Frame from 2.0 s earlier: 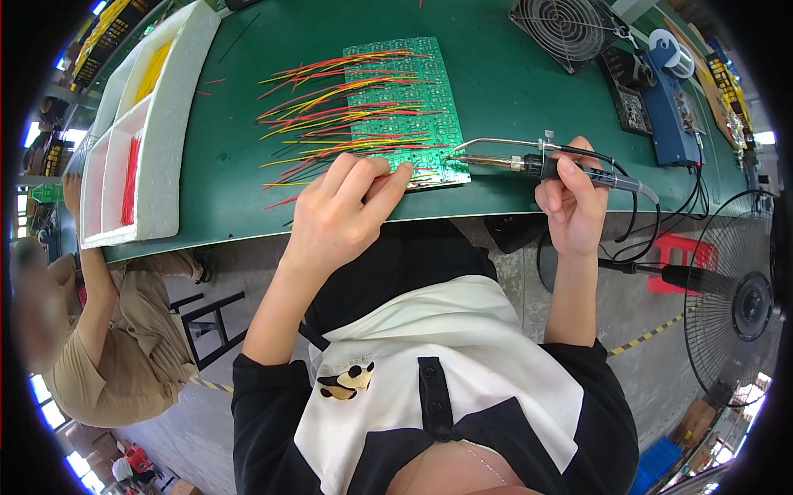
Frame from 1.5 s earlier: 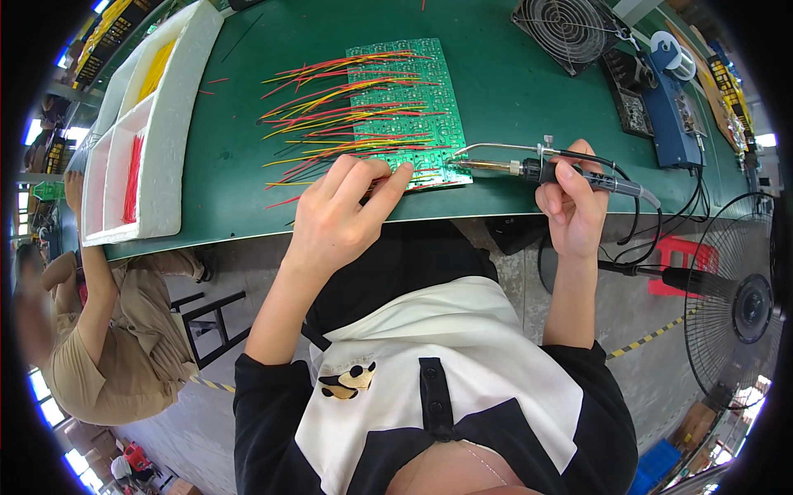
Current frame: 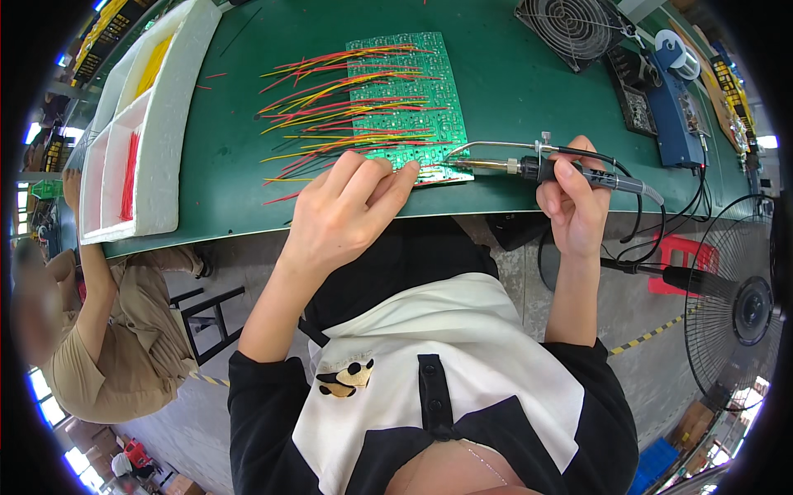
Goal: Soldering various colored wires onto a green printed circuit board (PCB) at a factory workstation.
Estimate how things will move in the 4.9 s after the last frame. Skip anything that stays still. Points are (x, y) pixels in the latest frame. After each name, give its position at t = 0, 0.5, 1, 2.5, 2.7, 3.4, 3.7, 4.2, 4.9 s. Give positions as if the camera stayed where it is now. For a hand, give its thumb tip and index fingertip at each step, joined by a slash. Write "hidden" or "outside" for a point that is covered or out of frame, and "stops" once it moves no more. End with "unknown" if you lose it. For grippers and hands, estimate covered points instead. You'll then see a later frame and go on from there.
left hand: (384, 182)/(407, 166) (379, 186)/(407, 165) (376, 187)/(415, 164) (384, 199)/(410, 170) (384, 198)/(409, 169) (381, 194)/(409, 167) stops

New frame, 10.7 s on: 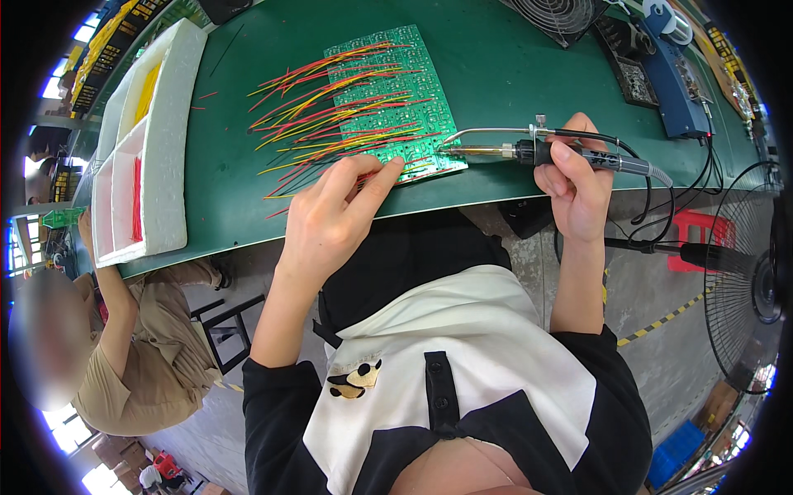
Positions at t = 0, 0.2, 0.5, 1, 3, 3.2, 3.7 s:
soldering iron with solder feed tube: (549, 152) (552, 152) (550, 141) (554, 137) (572, 125) (580, 129) (577, 131)
left hand: (369, 185)/(394, 160) (371, 183)/(397, 160) (371, 182)/(386, 157) (404, 370)/(437, 311) (149, 43)/(142, 45) outside outside
right hand: (560, 144)/(564, 149) (563, 144)/(567, 149) (560, 130)/(568, 138) (570, 128)/(575, 137) (593, 121)/(589, 122) (597, 123)/(594, 130) (594, 129)/(592, 122)

